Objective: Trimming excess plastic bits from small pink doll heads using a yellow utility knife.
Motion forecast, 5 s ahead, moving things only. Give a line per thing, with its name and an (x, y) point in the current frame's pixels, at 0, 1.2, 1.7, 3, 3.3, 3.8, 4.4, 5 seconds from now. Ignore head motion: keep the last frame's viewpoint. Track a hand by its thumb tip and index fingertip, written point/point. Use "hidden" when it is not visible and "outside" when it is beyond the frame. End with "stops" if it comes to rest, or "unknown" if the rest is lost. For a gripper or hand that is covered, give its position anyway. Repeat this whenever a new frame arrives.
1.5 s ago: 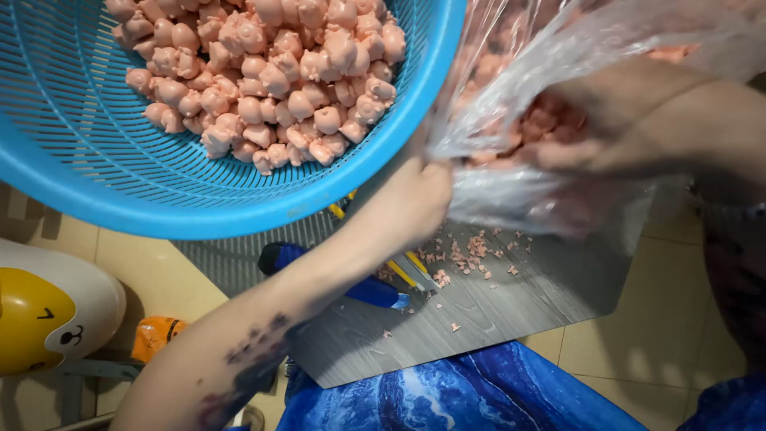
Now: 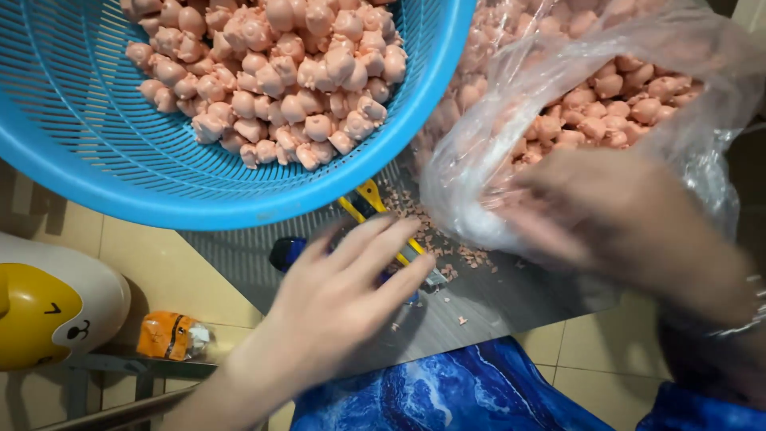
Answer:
yellow utility knife: (393, 239) (393, 239) (425, 283) (450, 215) (446, 212) (452, 215) (455, 219) (455, 221)
clear plastic bag of pink doll parts: (586, 132) (555, 153) stops
small pink doll head: hidden hidden (489, 183) (507, 206) stops
left hand: (403, 285)/(425, 250) (405, 268)/(412, 247) (395, 287)/(414, 262) (470, 242)/(473, 188) (467, 239)/(470, 185) (466, 239)/(465, 179) (471, 246)/(470, 186) (469, 246)/(472, 186)
right hand: (521, 214)/(513, 180) (492, 208)/(481, 164) (505, 210)/(488, 162) (496, 236)/(503, 181) (493, 233)/(499, 184) (508, 240)/(501, 171) (511, 230)/(493, 175) (509, 233)/(494, 177)

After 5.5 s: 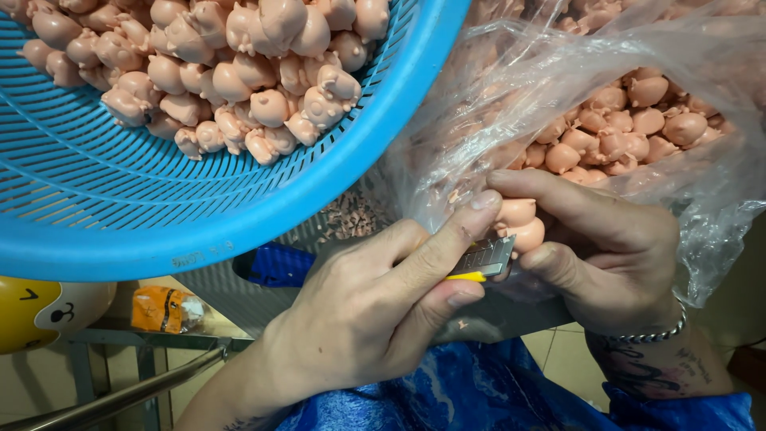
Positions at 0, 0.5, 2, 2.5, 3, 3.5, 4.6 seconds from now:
yellow utility knife: (461, 263) (441, 261) (428, 264) (449, 263) (448, 263) (451, 262) (448, 269)
small pink doll head: hidden hidden (525, 171) (517, 223) (515, 233) (518, 213) (509, 235)
left hand: (470, 286)/(486, 211) (452, 291)/(459, 202) (457, 292)/(444, 188) (466, 290)/(473, 210) (467, 289)/(479, 212) (467, 294)/(461, 203) (463, 294)/(478, 213)
right hand: (525, 257)/(510, 179) (521, 252)/(500, 165) (523, 187)/(523, 129) (514, 257)/(532, 180) (509, 265)/(528, 193) (549, 221)/(525, 162) (542, 237)/(512, 184)

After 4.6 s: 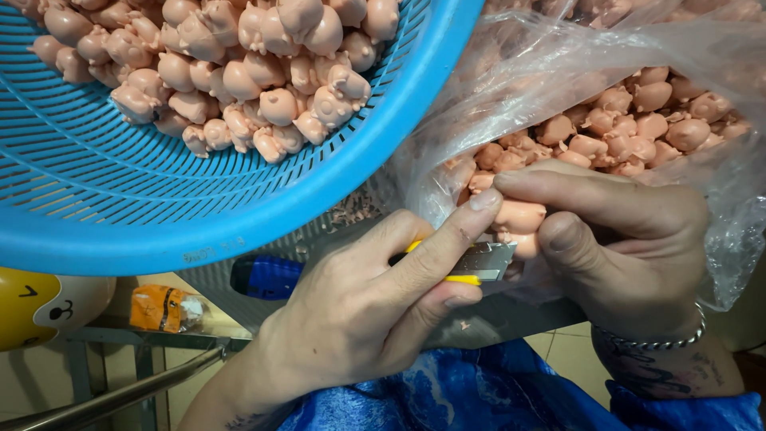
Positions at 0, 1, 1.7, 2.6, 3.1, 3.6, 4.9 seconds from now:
yellow utility knife: (455, 263) (441, 271) (450, 279) (435, 291) (446, 267) (445, 270) (450, 274)
small pink doll head: (518, 227) (549, 187) (125, 62) stops
left hand: (469, 288)/(485, 208) (456, 299)/(462, 204) (465, 308)/(477, 227) (460, 323)/(470, 224) (462, 293)/(469, 207) (460, 297)/(472, 222) (461, 302)/(473, 218)
right hand: (546, 234)/(516, 182) (579, 212)/(567, 144) (489, 235)/(474, 165) (516, 263)/(532, 193) (505, 276)/(519, 199) (498, 269)/(522, 205) (543, 230)/(508, 180)

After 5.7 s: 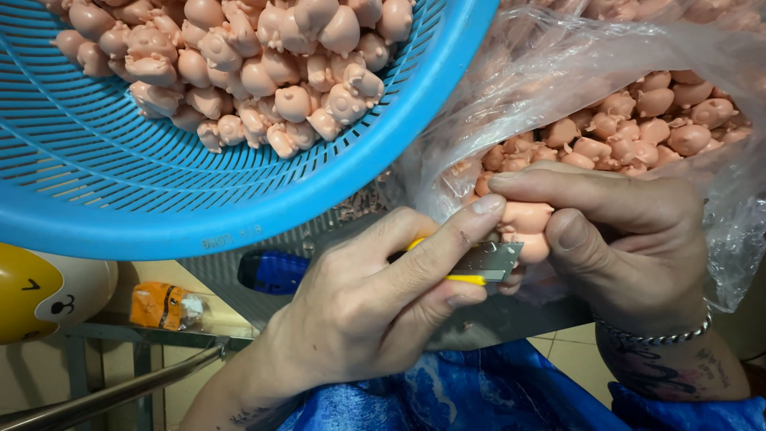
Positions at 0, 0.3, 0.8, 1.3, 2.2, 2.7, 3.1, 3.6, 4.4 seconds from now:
yellow utility knife: (461, 262) (459, 266) (456, 266) (445, 272) (447, 267) (437, 268) (444, 268) (452, 270) (436, 254)
small pink doll head: hidden hidden hidden hidden hidden (527, 197) (515, 219) (522, 229) (529, 197)
left hand: (473, 290)/(489, 212) (471, 294)/(487, 212) (470, 296)/(488, 216) (457, 305)/(478, 206) (471, 295)/(481, 197) (464, 300)/(472, 200) (461, 299)/(475, 212) (465, 301)/(481, 227) (459, 284)/(453, 188)
right hand: (549, 227)/(514, 184) (547, 228)/(514, 185) (542, 236)/(511, 189) (557, 220)/(515, 174) (513, 177)/(512, 135) (562, 221)/(544, 168) (513, 254)/(508, 184) (512, 267)/(521, 197) (531, 236)/(538, 152)

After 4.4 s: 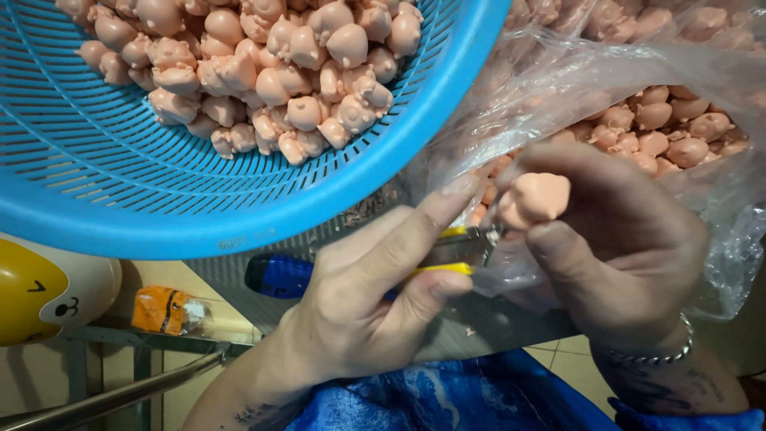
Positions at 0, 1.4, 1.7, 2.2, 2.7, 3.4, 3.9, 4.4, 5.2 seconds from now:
yellow utility knife: (445, 251) (463, 264) (461, 264) (435, 267) (404, 283) (429, 223) (421, 201) (433, 240) (484, 248)
clear plastic bag of pink doll parts: (598, 146) (598, 146) (598, 146) (598, 146) (598, 146) (598, 146) (634, 178) (588, 152) (588, 152)
small pink doll head: (533, 200) (518, 229) (519, 232) (516, 222) hidden hidden hidden hidden hidden
small pink doll head: hidden hidden hidden hidden hidden hidden hidden (520, 189) (533, 220)
left hand: (468, 280)/(462, 189) (467, 288)/(477, 205) (469, 294)/(483, 209) (453, 297)/(462, 191) (392, 312)/(440, 242) (445, 233)/(423, 190) (428, 226)/(408, 181) (470, 219)/(442, 213) (506, 274)/(496, 186)
right hand: (534, 237)/(540, 157) (528, 268)/(527, 184) (527, 272)/(526, 190) (536, 258)/(511, 172) (579, 196)/(563, 141) (479, 213)/(469, 153) (462, 213)/(456, 175) (504, 210)/(499, 163) (524, 261)/(537, 188)

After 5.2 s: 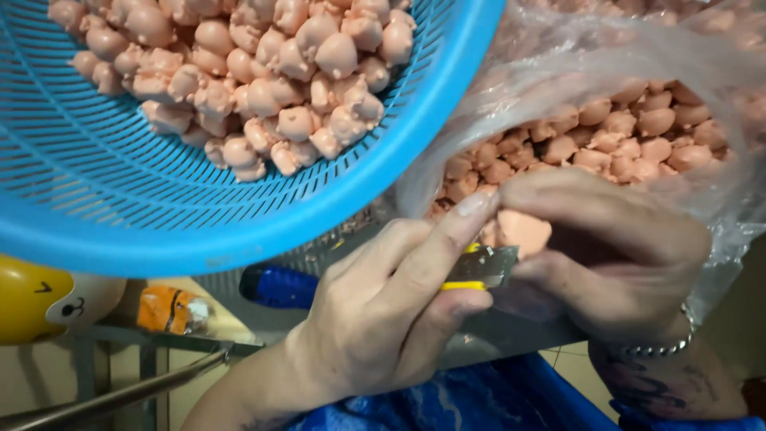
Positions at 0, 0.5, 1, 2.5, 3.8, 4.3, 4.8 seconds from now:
yellow utility knife: (464, 268) (449, 264) (452, 270) (462, 275) (457, 271) (458, 276) (424, 295)
small pink doll head: (521, 232) (522, 239) (527, 244) (525, 239) (517, 238) (513, 231) (369, 56)
left hand: (486, 296)/(476, 204) (476, 291)/(489, 224) (480, 289)/(491, 232) (480, 298)/(489, 227) (468, 298)/(487, 226) (465, 301)/(477, 226) (443, 320)/(448, 243)
right hand: (512, 274)/(525, 200) (513, 267)/(523, 211) (508, 271)/(520, 214) (529, 276)/(506, 198) (517, 276)/(503, 196) (522, 269)/(492, 190) (601, 180)/outside

